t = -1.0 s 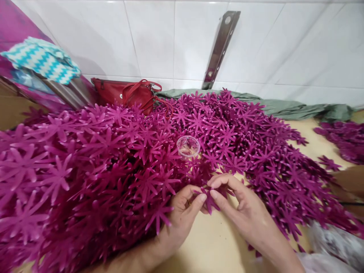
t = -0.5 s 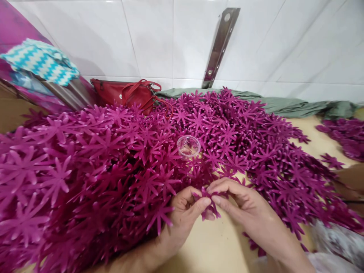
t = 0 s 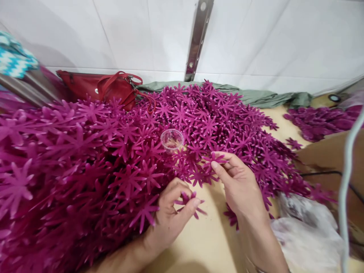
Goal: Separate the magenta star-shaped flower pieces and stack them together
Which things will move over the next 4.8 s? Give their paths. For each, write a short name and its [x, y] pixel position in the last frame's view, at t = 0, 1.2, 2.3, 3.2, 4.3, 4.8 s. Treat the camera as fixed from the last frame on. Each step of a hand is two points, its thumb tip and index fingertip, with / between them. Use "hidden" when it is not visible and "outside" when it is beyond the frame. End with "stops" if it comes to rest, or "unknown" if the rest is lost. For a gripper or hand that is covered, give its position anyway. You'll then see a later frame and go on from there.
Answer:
magenta star-shaped flower piece: [191, 204] [174, 200] [190, 184] hidden hidden hidden
magenta star-shaped flower piece: [217, 161] [235, 215] hidden hidden hidden hidden
left hand: [194, 198]/[190, 204] [176, 194]/[176, 195] [188, 194]/[191, 179] [215, 232]/[225, 226] [208, 228]/[212, 220] [200, 207]/[198, 181]
right hand: [211, 162]/[212, 157] [218, 194]/[229, 217] [203, 194]/[196, 187] [203, 180]/[198, 171] [184, 190]/[178, 174] [212, 171]/[207, 166]

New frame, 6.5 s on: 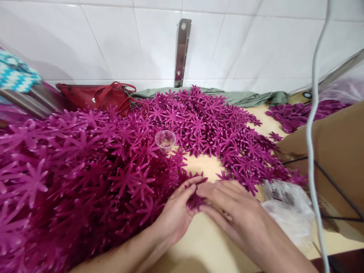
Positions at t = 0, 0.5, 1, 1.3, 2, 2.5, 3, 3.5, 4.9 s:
magenta star-shaped flower stack: [195, 199] [192, 176] [194, 169] [196, 166] [192, 162] [200, 168] [190, 164] hidden [183, 160]
left hand: [197, 183]/[201, 178] [192, 169]/[191, 163] [193, 163]/[190, 161] [193, 166]/[193, 163] [186, 162]/[188, 160] [198, 175]/[199, 160] [187, 170]/[188, 160] [197, 181]/[197, 178] [170, 159]/[177, 150]
right hand: [202, 200]/[194, 191] [160, 153]/[163, 155] [155, 150]/[162, 150] [159, 147]/[167, 148] [196, 186]/[188, 169] [202, 167]/[200, 162] [197, 184]/[188, 178] [148, 150]/[160, 151] [186, 186]/[181, 167]

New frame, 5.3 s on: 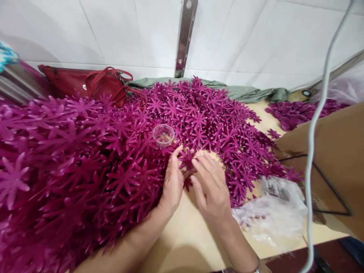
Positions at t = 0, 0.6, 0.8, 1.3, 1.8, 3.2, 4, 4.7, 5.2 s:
magenta star-shaped flower stack: [187, 160] [201, 164] [202, 165] [209, 167] [191, 173] [185, 163] [180, 165] stops
left hand: [176, 155]/[181, 147] [198, 164]/[197, 163] [200, 165]/[196, 167] [203, 162]/[206, 158] [188, 174]/[185, 162] [169, 160]/[178, 159] [177, 169]/[177, 157] [176, 167]/[172, 159] [177, 166]/[172, 161]
right hand: [193, 176]/[191, 158] [200, 167]/[200, 167] [202, 168]/[200, 167] [213, 173]/[207, 175] [214, 179]/[208, 165] [188, 165]/[188, 164] [183, 168]/[180, 167] stops

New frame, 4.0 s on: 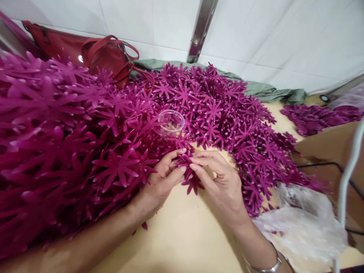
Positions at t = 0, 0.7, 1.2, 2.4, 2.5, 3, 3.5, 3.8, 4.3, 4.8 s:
left hand: [186, 165]/[184, 151] [184, 162]/[179, 152] [186, 161]/[179, 155] [180, 159]/[178, 162] [179, 159]/[176, 161] [182, 162]/[180, 152] [187, 165]/[181, 151] [186, 165]/[184, 153] [188, 164]/[189, 162] [187, 163]/[189, 165]
right hand: [193, 165]/[189, 163] [191, 165]/[188, 163] [192, 164]/[189, 165] [202, 157]/[204, 159] [205, 156]/[207, 156] [192, 164]/[189, 162] [195, 162]/[199, 153] [198, 160]/[202, 153] [200, 158]/[199, 154] [200, 162]/[198, 156]

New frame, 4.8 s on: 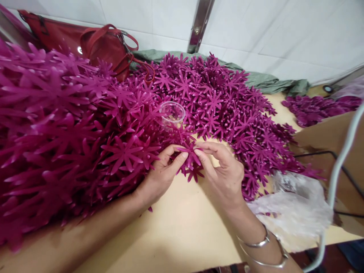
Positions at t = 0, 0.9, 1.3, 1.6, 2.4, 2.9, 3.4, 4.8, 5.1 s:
magenta star-shaped flower stack: [191, 152] [190, 152] [190, 151] [192, 152] [206, 183] [207, 189] [209, 193] [200, 152] [199, 158]
magenta star-shaped flower piece: hidden [211, 141] [213, 141] [214, 146] [213, 143] [208, 145] [196, 150] hidden hidden
left hand: [188, 152]/[189, 154] [187, 152]/[186, 157] [186, 152]/[185, 156] [186, 153]/[186, 157] [203, 182]/[199, 181] [205, 189]/[203, 189] [209, 195]/[204, 192] [194, 157]/[193, 154] [194, 158]/[192, 159]
right hand: [200, 151]/[198, 145] [214, 140]/[214, 140] [219, 136]/[216, 139] [211, 140]/[217, 145] [211, 140]/[210, 142] [210, 140]/[212, 157] [206, 147]/[194, 151] [212, 142]/[212, 145] [204, 148]/[207, 142]

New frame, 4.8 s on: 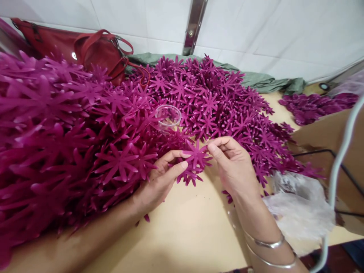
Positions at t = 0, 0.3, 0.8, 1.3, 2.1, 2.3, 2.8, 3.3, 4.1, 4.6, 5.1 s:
magenta star-shaped flower stack: [196, 155] [196, 162] [194, 160] [191, 167] [191, 164] [190, 162] [191, 164] [191, 176] [211, 205] [183, 232] [183, 232]
magenta star-shaped flower piece: hidden hidden [201, 152] [204, 148] [210, 142] [211, 139] [217, 148] [204, 158] hidden hidden hidden
left hand: [191, 161]/[190, 157] [190, 162]/[189, 163] [190, 160]/[185, 155] [188, 163]/[184, 147] [188, 160]/[185, 147] [188, 161]/[185, 146] [189, 163]/[186, 149] [190, 169]/[189, 160] [208, 205]/[219, 196] [193, 174]/[195, 161] unknown
right hand: [208, 145]/[209, 147] [201, 151]/[203, 144] [200, 153]/[199, 143] [196, 155]/[191, 151] [213, 144]/[215, 143] [211, 144]/[215, 139] [218, 142]/[215, 152] [208, 145]/[208, 156] [202, 148]/[195, 141] [202, 149]/[196, 145] [189, 172]/[170, 173]

